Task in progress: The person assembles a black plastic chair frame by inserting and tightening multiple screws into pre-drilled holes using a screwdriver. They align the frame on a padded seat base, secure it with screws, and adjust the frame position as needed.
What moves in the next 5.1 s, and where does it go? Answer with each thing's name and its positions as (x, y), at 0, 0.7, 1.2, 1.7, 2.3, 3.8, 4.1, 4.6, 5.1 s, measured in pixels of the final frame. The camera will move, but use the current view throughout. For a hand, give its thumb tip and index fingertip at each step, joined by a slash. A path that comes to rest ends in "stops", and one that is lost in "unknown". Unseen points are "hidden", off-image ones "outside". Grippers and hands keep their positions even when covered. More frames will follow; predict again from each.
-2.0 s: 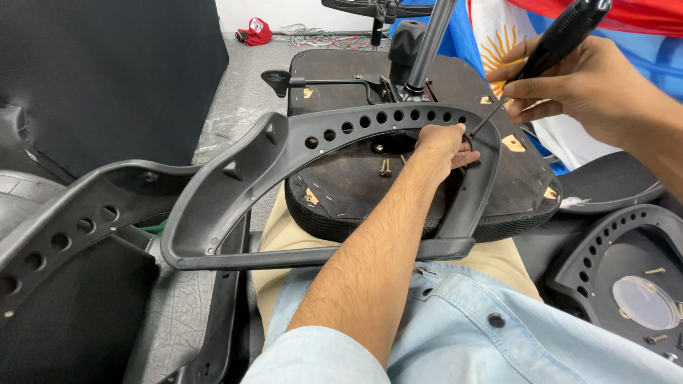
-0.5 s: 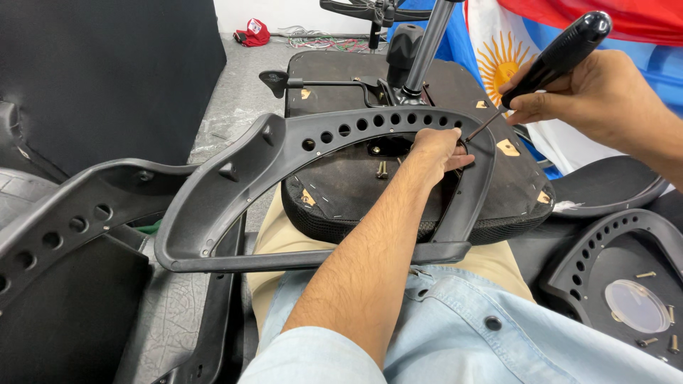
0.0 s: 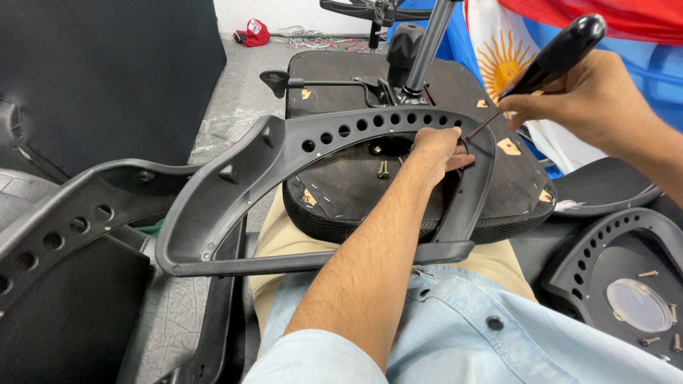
black plastic armrest frame with holes: (318, 133) (317, 134) (316, 134) (316, 135) (317, 134) (297, 132) (298, 134) (279, 134) (242, 127)
black-handled screwdriver: (538, 76) (523, 80) (539, 78) (567, 123) (483, 144) stops
left hand: (457, 130)/(452, 141) (455, 131)/(451, 138) (455, 132)/(450, 139) (454, 131)/(448, 139) (455, 131)/(448, 145) (385, 145)/(376, 104) (447, 153)/(419, 135) (461, 159)/(424, 142) (441, 131)/(412, 126)
right hand: (510, 107)/(515, 97) (510, 109)/(506, 97) (520, 100)/(525, 91) (550, 115)/(546, 126) (512, 155)/(518, 162) (476, 179)/(475, 164) (464, 181)/(468, 158) (473, 181)/(474, 159) (453, 175)/(451, 165)

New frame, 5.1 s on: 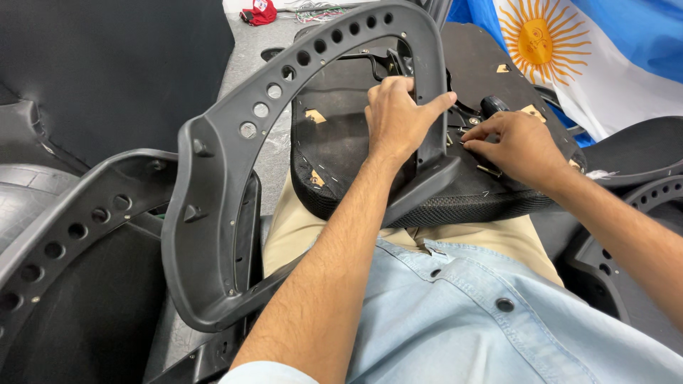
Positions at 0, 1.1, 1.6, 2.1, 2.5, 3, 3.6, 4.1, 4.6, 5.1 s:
black plastic armrest frame with holes: (245, 111) (208, 115) (197, 112) (181, 117) (201, 107) (225, 122) stops
left hand: (454, 101)/(423, 98) (417, 92)/(382, 83) (415, 83)/(382, 73) (408, 74)/(374, 62) (426, 90)/(394, 74) (429, 99)/(398, 92) stops
right hand: (470, 148)/(467, 137) (479, 121)/(474, 113) (422, 154)/(412, 132) (397, 156)/(393, 142) (471, 116)/(466, 110) (494, 136)/(492, 123) (470, 160)/(472, 149) (465, 147)/(468, 126) (458, 155)/(463, 146) (455, 145)/(458, 140)

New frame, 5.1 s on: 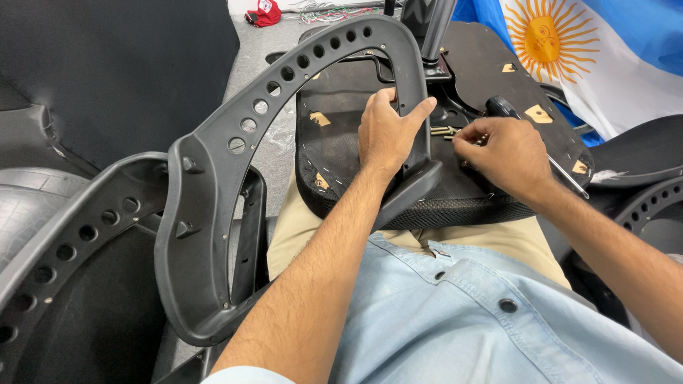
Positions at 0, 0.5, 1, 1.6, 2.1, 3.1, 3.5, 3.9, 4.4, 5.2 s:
small metal screw: hidden (442, 149) (484, 99) (519, 74) (516, 67) (512, 67) (515, 67) (514, 66) (515, 67) (572, 26)
right hand: (458, 146)/(461, 141) (443, 153)/(445, 148) (485, 99)/(479, 99) (526, 75)/(521, 83) (521, 65)/(511, 69) (515, 68)/(506, 70) (522, 66)/(511, 70) (519, 66)/(508, 71) (518, 66)/(508, 71) (564, 34)/(564, 36)

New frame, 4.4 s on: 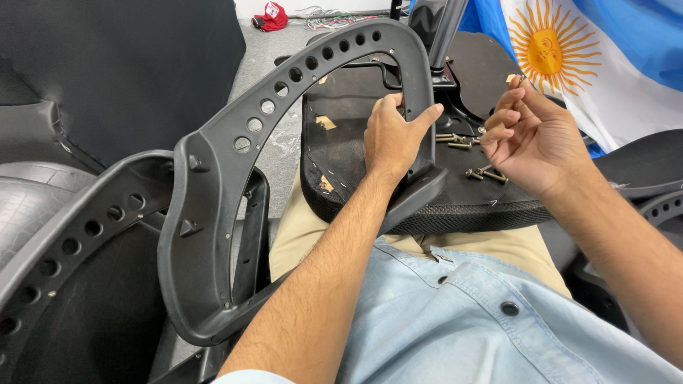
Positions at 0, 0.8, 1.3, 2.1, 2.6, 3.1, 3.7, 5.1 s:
black plastic armrest frame with holes: (238, 127) (236, 128) (251, 139) (287, 73) (313, 62) (314, 62) (319, 61) (320, 62)
small metal screw: (523, 78) (580, 40) (438, 141) (498, 109) (480, 133) (463, 148) stops
left hand: (440, 110)/(408, 104) (437, 108)/(408, 102) (429, 105)/(421, 124) (521, 51)/(483, 54) (495, 85)/(473, 70) (460, 153)/(455, 150) (450, 150)/(453, 164) (467, 152)/(456, 150)
right hand: (526, 77)/(516, 81) (572, 47)/(573, 49) (446, 143)/(442, 148) (509, 105)/(499, 113) (485, 131)/(487, 132) (473, 146)/(476, 146) (472, 144)/(470, 145) (473, 140)/(475, 144)

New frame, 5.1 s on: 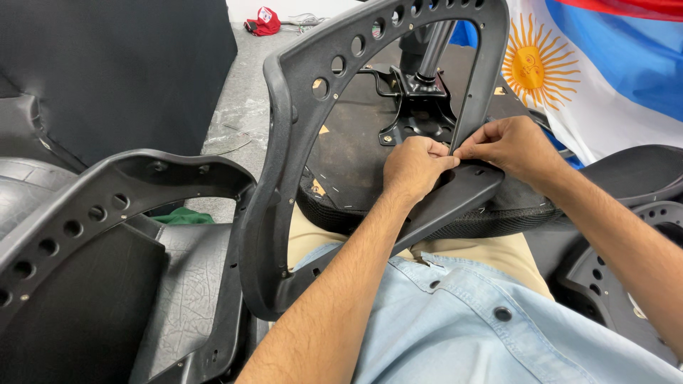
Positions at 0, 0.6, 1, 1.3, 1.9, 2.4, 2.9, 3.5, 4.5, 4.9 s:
black-handled screwdriver: hidden (508, 150) (551, 133) (601, 99) (569, 158) (561, 151) (561, 140) (567, 155) (564, 170) (563, 173)
right hand: (465, 151)/(466, 155) (504, 157)/(515, 141) (554, 121)/(541, 125) (601, 100)/(593, 93) (540, 162)/(557, 159) (525, 161)/(533, 144) (535, 151)/(536, 136) (532, 157)/(540, 145) (530, 180)/(537, 159) (530, 180)/(543, 165)

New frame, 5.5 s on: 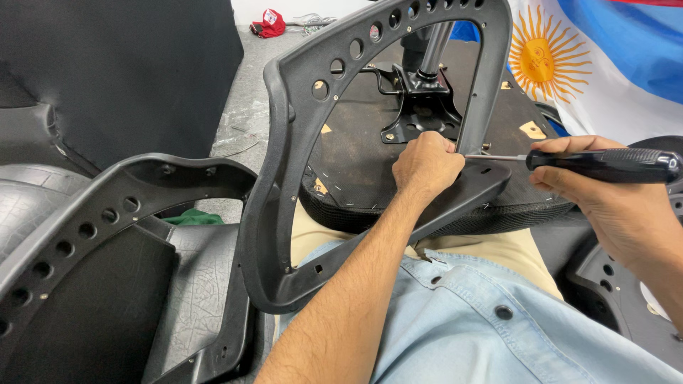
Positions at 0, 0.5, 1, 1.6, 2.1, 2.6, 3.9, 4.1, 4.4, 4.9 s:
right hand: (548, 171)/(548, 150) (547, 166)/(561, 151) (544, 174)/(555, 159) (540, 177)/(552, 165) (546, 169)/(546, 147) (536, 168)/(550, 162) (547, 171)/(544, 149) (544, 171)/(547, 155) (536, 168)/(551, 160) (552, 162)/(552, 151)

